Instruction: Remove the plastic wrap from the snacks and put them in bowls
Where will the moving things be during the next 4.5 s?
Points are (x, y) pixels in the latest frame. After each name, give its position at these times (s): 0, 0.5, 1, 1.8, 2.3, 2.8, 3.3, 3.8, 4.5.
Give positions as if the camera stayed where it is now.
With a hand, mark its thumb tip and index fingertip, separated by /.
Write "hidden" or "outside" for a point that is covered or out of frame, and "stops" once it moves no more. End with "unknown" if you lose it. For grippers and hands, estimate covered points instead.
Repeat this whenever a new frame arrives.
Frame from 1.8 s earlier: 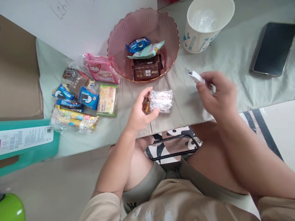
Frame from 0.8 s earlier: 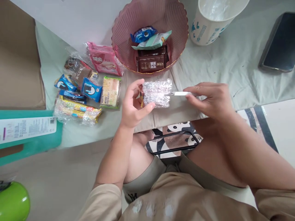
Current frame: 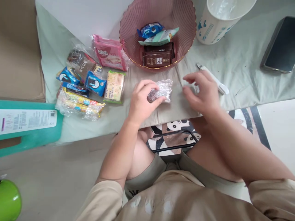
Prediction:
brown and yellow snack bundle: (159, 91) (166, 93) (164, 95) (164, 98) (164, 97) (167, 106) stops
clear plastic wrap sheet: (161, 91) (167, 92) (165, 94) (154, 93) (163, 97) (164, 100) (167, 110) (164, 105) (164, 105)
left hand: (162, 98)/(159, 91) (169, 97)/(165, 93) (160, 89)/(157, 93) (140, 86)/(140, 84) (132, 101)/(124, 92) (140, 105)/(143, 108) (144, 127)/(148, 123) (140, 107)/(125, 85) (113, 89)/(102, 77)
right hand: (184, 88)/(181, 81) (177, 86)/(170, 82) (174, 87)/(171, 86) (174, 91)/(170, 92) (204, 82)/(198, 87) (189, 102)/(187, 106) (191, 124)/(187, 123) (196, 107)/(192, 92) (205, 54)/(198, 51)

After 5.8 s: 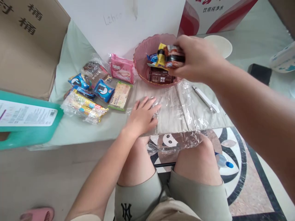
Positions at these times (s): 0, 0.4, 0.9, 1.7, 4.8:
brown and yellow snack bundle: (171, 56) (150, 62) stops
clear plastic wrap sheet: (174, 117) (172, 113) (169, 116) (166, 115) (174, 124)
left hand: (152, 117)/(160, 107) (152, 118)/(160, 107) (136, 129)/(148, 122) (122, 132)/(128, 134) (143, 118)/(142, 120)
right hand: (171, 67)/(171, 52) (155, 45)/(161, 34) (206, 126)/(194, 121) (196, 130)/(193, 131) (209, 122)/(215, 134)

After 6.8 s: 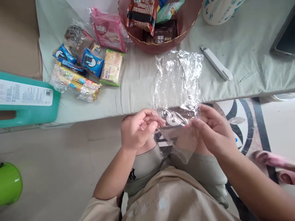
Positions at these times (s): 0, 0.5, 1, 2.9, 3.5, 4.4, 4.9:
clear plastic wrap sheet: (177, 101) (176, 110) (178, 112) (179, 117) (181, 103) (269, 9) outside
left hand: (159, 122)/(158, 116) (152, 125)/(161, 126) (148, 86)/(143, 89) (162, 111)/(171, 90) (185, 105)/(181, 103) (195, 62)/(199, 50) outside
right hand: (190, 119)/(189, 106) (195, 127)/(188, 123) (196, 89)/(188, 82) unknown

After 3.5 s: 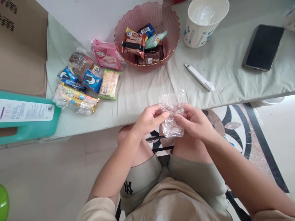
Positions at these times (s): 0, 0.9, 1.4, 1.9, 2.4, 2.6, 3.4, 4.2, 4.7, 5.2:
white utility knife: (200, 77) (200, 77) (200, 77) (200, 77) (200, 77) (200, 77) (203, 87) (171, 95) (169, 101) (164, 102)
clear plastic wrap sheet: (172, 114) (224, 46) (202, 27) (199, 27) (196, 18) stops
green-edged cracker pack: (109, 84) (109, 84) (109, 84) (109, 84) (110, 84) (110, 85) (154, 92) (160, 94) (158, 90) (159, 89)
clear plastic wrap sheet: (109, 84) (109, 84) (109, 84) (109, 84) (110, 84) (110, 85) (155, 92) (160, 93) (159, 89) (160, 88)
left hand: (174, 117)/(171, 115) (178, 80)/(181, 71) (195, 32)/(200, 28) (177, 38)/(180, 38) (114, 94)/(108, 83) (113, 94)/(111, 83) (156, 93)/(149, 89) (165, 95)/(156, 85) (163, 97)/(158, 89) (161, 98)/(157, 94)
right hand: (172, 116)/(171, 116) (218, 57)/(224, 54) (190, 18)/(195, 16) outside (193, 101)/(191, 102) (196, 102)/(195, 101) (195, 94)/(195, 92) (164, 99)/(158, 93) (169, 99)/(163, 110) (162, 99)/(164, 112)

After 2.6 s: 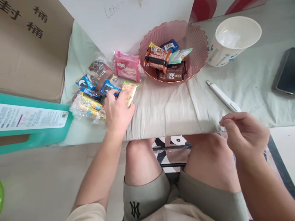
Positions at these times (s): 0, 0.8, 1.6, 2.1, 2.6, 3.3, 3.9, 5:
white utility knife: (224, 97) (238, 110) (205, 119) (208, 128) (199, 126) (232, 116) (248, 101) (248, 101)
green-edged cracker pack: (128, 94) (179, 108) (185, 112) (184, 107) (184, 106) (177, 107) (171, 114) (173, 109)
clear plastic wrap sheet: (128, 94) (180, 108) (185, 111) (186, 106) (185, 105) (179, 107) (171, 114) (175, 106)
left hand: (129, 104)/(129, 92) (183, 111)/(171, 104) (193, 115)/(180, 100) (191, 116)/(181, 105) (185, 116)/(180, 110) (187, 116)/(174, 100) (154, 109)/(158, 108) (141, 92)/(142, 96)
right hand: (223, 122)/(221, 121) (224, 115)/(224, 112) (190, 118)/(183, 110) (200, 121)/(188, 130) (188, 118)/(187, 131) (229, 121)/(222, 109) (186, 121)/(174, 108) (213, 90)/(209, 93)

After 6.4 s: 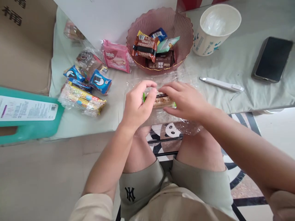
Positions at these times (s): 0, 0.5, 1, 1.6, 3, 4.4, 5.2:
green-edged cracker pack: (159, 99) (161, 97) (164, 48) (158, 58) (160, 56) stops
clear plastic wrap sheet: (164, 107) (166, 107) (170, 101) (170, 102) (165, 102) (163, 110) (165, 103)
left hand: (151, 90)/(156, 91) (137, 84)/(147, 85) (142, 85)/(149, 87) (144, 86)/(150, 88) (147, 135)/(155, 125) (124, 105)/(127, 110) (136, 92)/(128, 83)
right hand: (166, 106)/(159, 94) (166, 105)/(158, 93) (170, 60)/(162, 38) (164, 61)/(164, 54) (207, 122)/(209, 124) (201, 97)/(199, 100) (206, 99)/(204, 98)

